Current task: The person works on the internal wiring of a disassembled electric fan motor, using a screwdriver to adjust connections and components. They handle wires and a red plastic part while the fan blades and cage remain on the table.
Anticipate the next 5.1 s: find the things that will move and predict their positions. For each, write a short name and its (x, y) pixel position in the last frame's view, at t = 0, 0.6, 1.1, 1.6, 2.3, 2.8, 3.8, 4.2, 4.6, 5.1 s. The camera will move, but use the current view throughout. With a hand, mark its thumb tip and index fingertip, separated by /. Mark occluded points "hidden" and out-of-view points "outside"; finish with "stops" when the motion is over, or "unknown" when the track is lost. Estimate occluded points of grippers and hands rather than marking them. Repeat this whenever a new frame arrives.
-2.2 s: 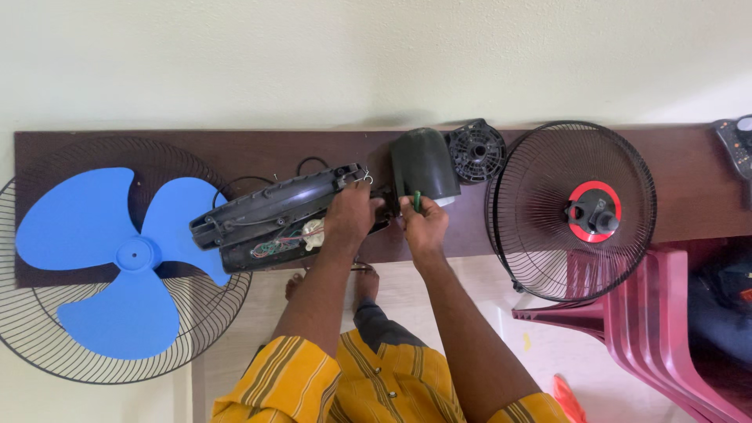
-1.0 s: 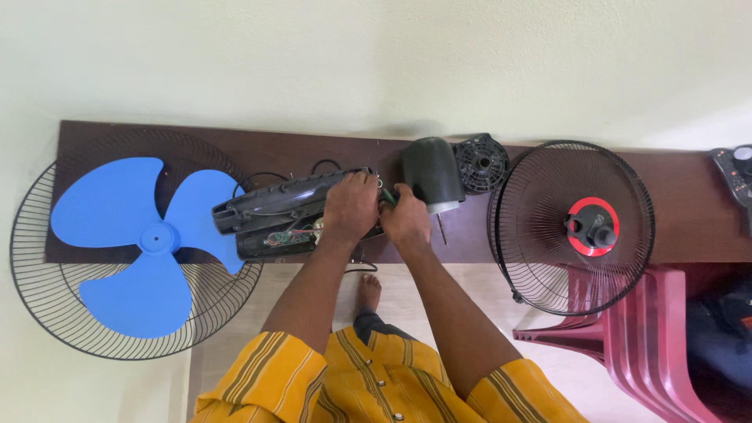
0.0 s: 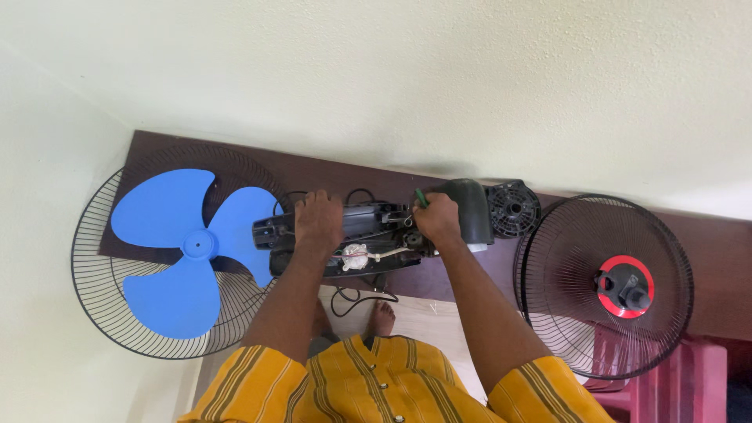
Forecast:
black plastic fan housing cover: (334, 223) (340, 215) (342, 219) (339, 216) (335, 215) (334, 206) (328, 212) stops
green-handled screwdriver: (422, 200) hidden hidden (437, 188) (431, 185) (420, 171) hidden hidden (419, 161) (429, 167)
left hand: (333, 225)/(333, 208) (330, 217)/(330, 203) (335, 221)/(333, 206) (333, 212)/(330, 199) (326, 210)/(325, 198) (329, 205)/(320, 192) (324, 221)/(316, 200) (324, 218)/(316, 200) (319, 212)/(315, 203) (319, 211)/(316, 201)
right hand: (416, 207)/(421, 208) (410, 181)/(413, 205) (411, 188)/(415, 197) (414, 188)/(418, 195) (420, 190)/(417, 193) (403, 161)/(408, 184) (390, 187)/(391, 176) (388, 185)/(395, 178) (408, 168)/(404, 160) (403, 168)/(406, 163)

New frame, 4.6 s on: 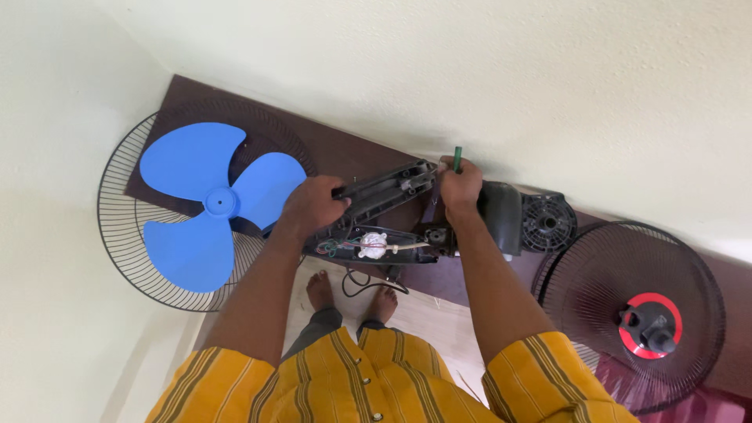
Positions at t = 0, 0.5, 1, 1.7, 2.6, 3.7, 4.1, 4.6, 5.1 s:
green-handled screwdriver: (457, 163) (469, 173) (469, 175) (463, 173) (465, 182) (465, 194) (467, 192) (467, 195) (464, 197)
left hand: (348, 202)/(345, 191) (347, 199)/(346, 188) (349, 200)/(348, 190) (353, 200)/(351, 185) (354, 204)/(354, 189) (355, 203)/(355, 191) (356, 203)/(356, 192) (358, 206)/(357, 192) (364, 207)/(366, 189)
right hand: (444, 169)/(441, 160) (441, 170)/(445, 165) (439, 171)/(444, 168) (441, 168)/(441, 174) (447, 184)/(446, 187) (449, 196)/(445, 191) (450, 192)/(448, 193) (449, 196)/(449, 196) (450, 198)/(452, 204)

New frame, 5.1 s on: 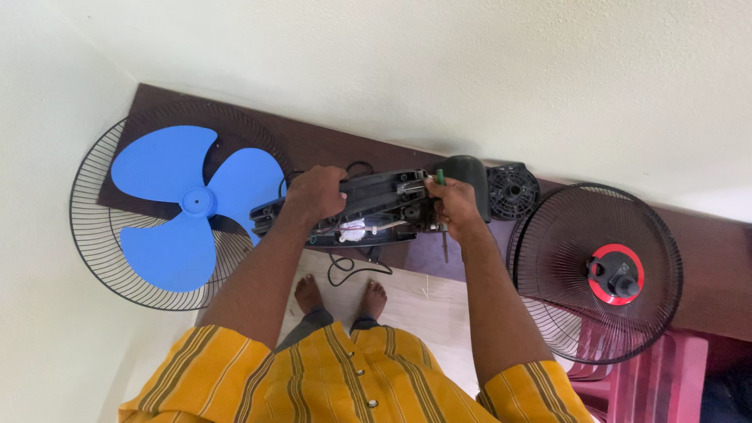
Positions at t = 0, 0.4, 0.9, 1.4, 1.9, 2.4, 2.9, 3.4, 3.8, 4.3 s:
green-handled screwdriver: (441, 180) (450, 179) (457, 173) (457, 175) (446, 179) (450, 176) (449, 176) (441, 178) (439, 183) (436, 187)
left hand: (343, 198)/(344, 180) (343, 199)/(344, 182) (343, 197)/(343, 182) (343, 196)/(343, 182) (345, 198)/(345, 183) (346, 199)/(345, 187) (345, 197)/(345, 182) (347, 196)/(344, 182) (335, 229)/(345, 198) (339, 216)/(345, 193)
right hand: (428, 181)/(430, 188) (433, 177)/(431, 182) (434, 177)/(435, 175) (433, 178)/(435, 176) (426, 184)/(431, 187) (419, 192)/(442, 184) (419, 192)/(435, 179) (413, 199)/(421, 175) (410, 203)/(420, 181) (410, 209)/(419, 188)

